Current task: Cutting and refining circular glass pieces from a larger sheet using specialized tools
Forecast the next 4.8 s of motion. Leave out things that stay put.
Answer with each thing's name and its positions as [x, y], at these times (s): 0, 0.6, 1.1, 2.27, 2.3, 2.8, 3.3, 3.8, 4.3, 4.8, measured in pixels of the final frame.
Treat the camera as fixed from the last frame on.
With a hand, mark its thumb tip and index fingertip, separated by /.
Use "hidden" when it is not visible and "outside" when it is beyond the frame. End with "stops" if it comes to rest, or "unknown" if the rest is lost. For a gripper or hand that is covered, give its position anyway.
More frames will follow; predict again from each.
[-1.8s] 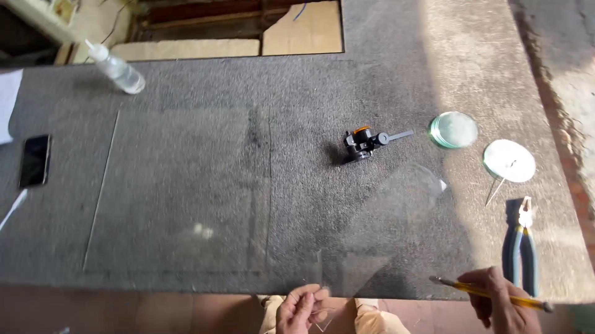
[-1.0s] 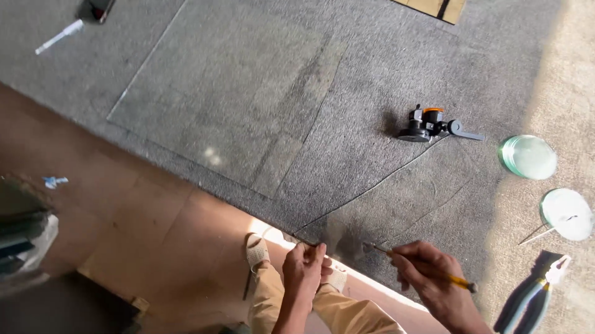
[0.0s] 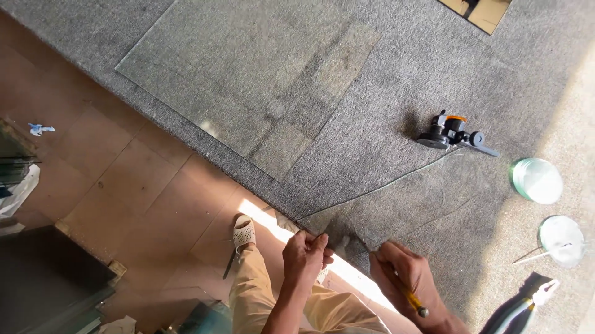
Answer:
yellow-handled glass cutter: [395, 280] [381, 245] [376, 243] [390, 245] [392, 246] [451, 304] outside [471, 173] [426, 169] [429, 233]
clear glass workpiece: [395, 209] [391, 210] [395, 208] [401, 206] [403, 208] [383, 210] [383, 210] [386, 207] [371, 211] [368, 203]
small scored glass square: hidden hidden hidden [312, 250] [313, 252] [372, 254] [446, 264] stops
left hand: [325, 235]/[321, 242] [321, 246]/[319, 252] [322, 243]/[321, 245] [309, 252]/[310, 259] [307, 253]/[310, 261] [364, 257]/[364, 256] [420, 272]/[413, 249] [318, 253]/[311, 251] [319, 248]/[318, 252] [325, 247]/[327, 252]
right hand: [374, 255]/[387, 273] [357, 231]/[373, 245] [353, 226]/[368, 239] [406, 249]/[388, 207] [406, 248]/[388, 207] [431, 294]/[421, 288] outside/[456, 333] [445, 186]/[467, 183] [406, 182]/[424, 174] [399, 236]/[391, 233]

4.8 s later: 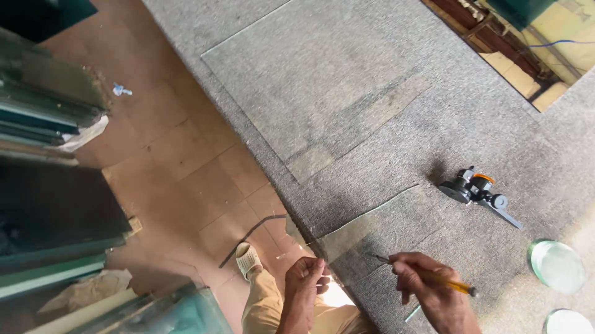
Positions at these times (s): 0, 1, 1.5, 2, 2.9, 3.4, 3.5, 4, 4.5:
yellow-handled glass cutter: [426, 275] [393, 301] [386, 313] [372, 266] [384, 276] [391, 267] [393, 266] [431, 300] outside
clear glass workpiece: [377, 234] [369, 238] [369, 240] [367, 239] [361, 244] [375, 239] stops
small scored glass square: hidden hidden hidden hidden hidden [323, 272] [318, 274] [342, 267] [332, 287]
left hand: [322, 259]/[323, 266] [326, 261]/[328, 265] [325, 261]/[328, 264] [327, 262]/[328, 265] [321, 266]/[316, 279] [312, 274]/[314, 279] [306, 278]/[311, 281] [357, 275]/[361, 270] [329, 266]/[330, 262]
right hand: [395, 267]/[388, 263] [364, 280]/[378, 294] [371, 299]/[387, 315] [348, 251]/[363, 263] [367, 262]/[361, 266] [411, 266]/[388, 226] [408, 262]/[385, 231] [403, 299]/[393, 307] outside

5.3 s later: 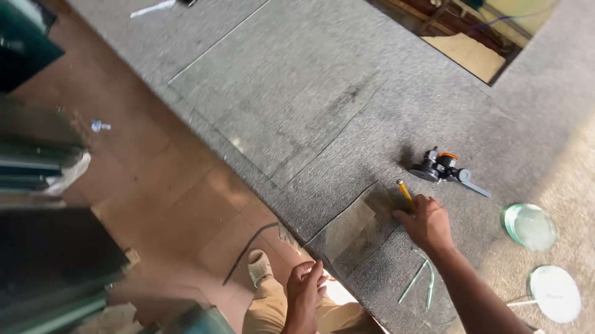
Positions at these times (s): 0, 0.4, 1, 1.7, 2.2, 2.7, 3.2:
yellow-handled glass cutter: [409, 199] [400, 199] [371, 230] [365, 234] [363, 242] [382, 252] [386, 268]
clear glass workpiece: [353, 232] [341, 235] [336, 239] [332, 242] [334, 242] stops
left hand: [318, 263]/[315, 264] [321, 255]/[317, 264] stops
right hand: [396, 212]/[413, 213] [383, 205]/[394, 222] [338, 232]/[340, 230] [332, 230]/[339, 235] [328, 236]/[343, 244] [348, 245]/[361, 255] [354, 258]/[369, 270]

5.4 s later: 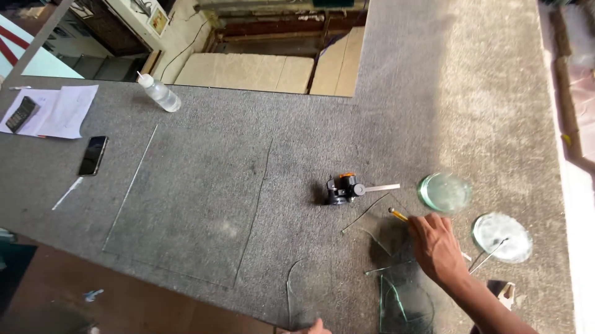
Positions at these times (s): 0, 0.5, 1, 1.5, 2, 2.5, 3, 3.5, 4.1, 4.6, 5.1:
yellow-handled glass cutter: [409, 221] [417, 225] [422, 226] [405, 328] outside outside outside outside outside outside outside
clear glass workpiece: hidden [311, 288] [306, 297] [294, 281] [289, 279] [284, 273] [284, 274] [287, 281] [295, 290] outside outside
right hand: [415, 228]/[411, 219] [467, 316]/[506, 323] [430, 226]/[429, 222] [368, 321]/[362, 312] [311, 323]/[311, 327] [301, 309]/[304, 318] [298, 307]/[299, 321] [290, 324]/outside outside outside outside

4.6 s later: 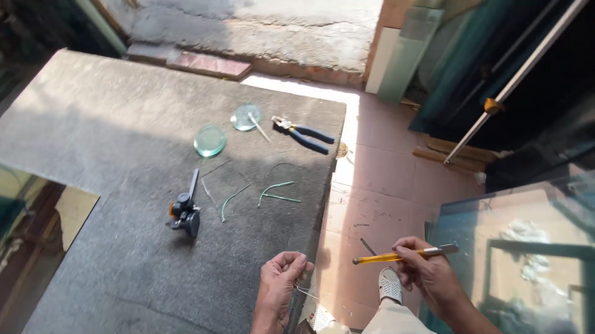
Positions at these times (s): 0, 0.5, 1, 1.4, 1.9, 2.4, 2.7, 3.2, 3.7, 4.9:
yellow-handled glass cutter: [404, 254] [427, 262] [452, 257] [477, 242] [452, 229] [434, 205] [449, 225] [450, 233] [451, 233] hidden
clear glass workpiece: [314, 274] [342, 267] [359, 264] [358, 259] [356, 250] [362, 251] [354, 243] [352, 241] [352, 246] hidden
left hand: [305, 257]/[305, 259] [338, 258]/[337, 261] [357, 256]/[355, 259] [357, 252]/[354, 253] [360, 248]/[357, 249] [374, 250]/[370, 254] [356, 244]/[352, 244] [357, 242]/[350, 246] [358, 245]/[352, 249] unknown
right hand: [399, 249]/[396, 252] [430, 249]/[411, 256] [448, 244]/[430, 253] [479, 229]/[463, 237] [454, 221]/[438, 228] [435, 198]/[418, 205] [454, 214]/[437, 224] [456, 221]/[442, 230] [461, 223]/[443, 231] unknown

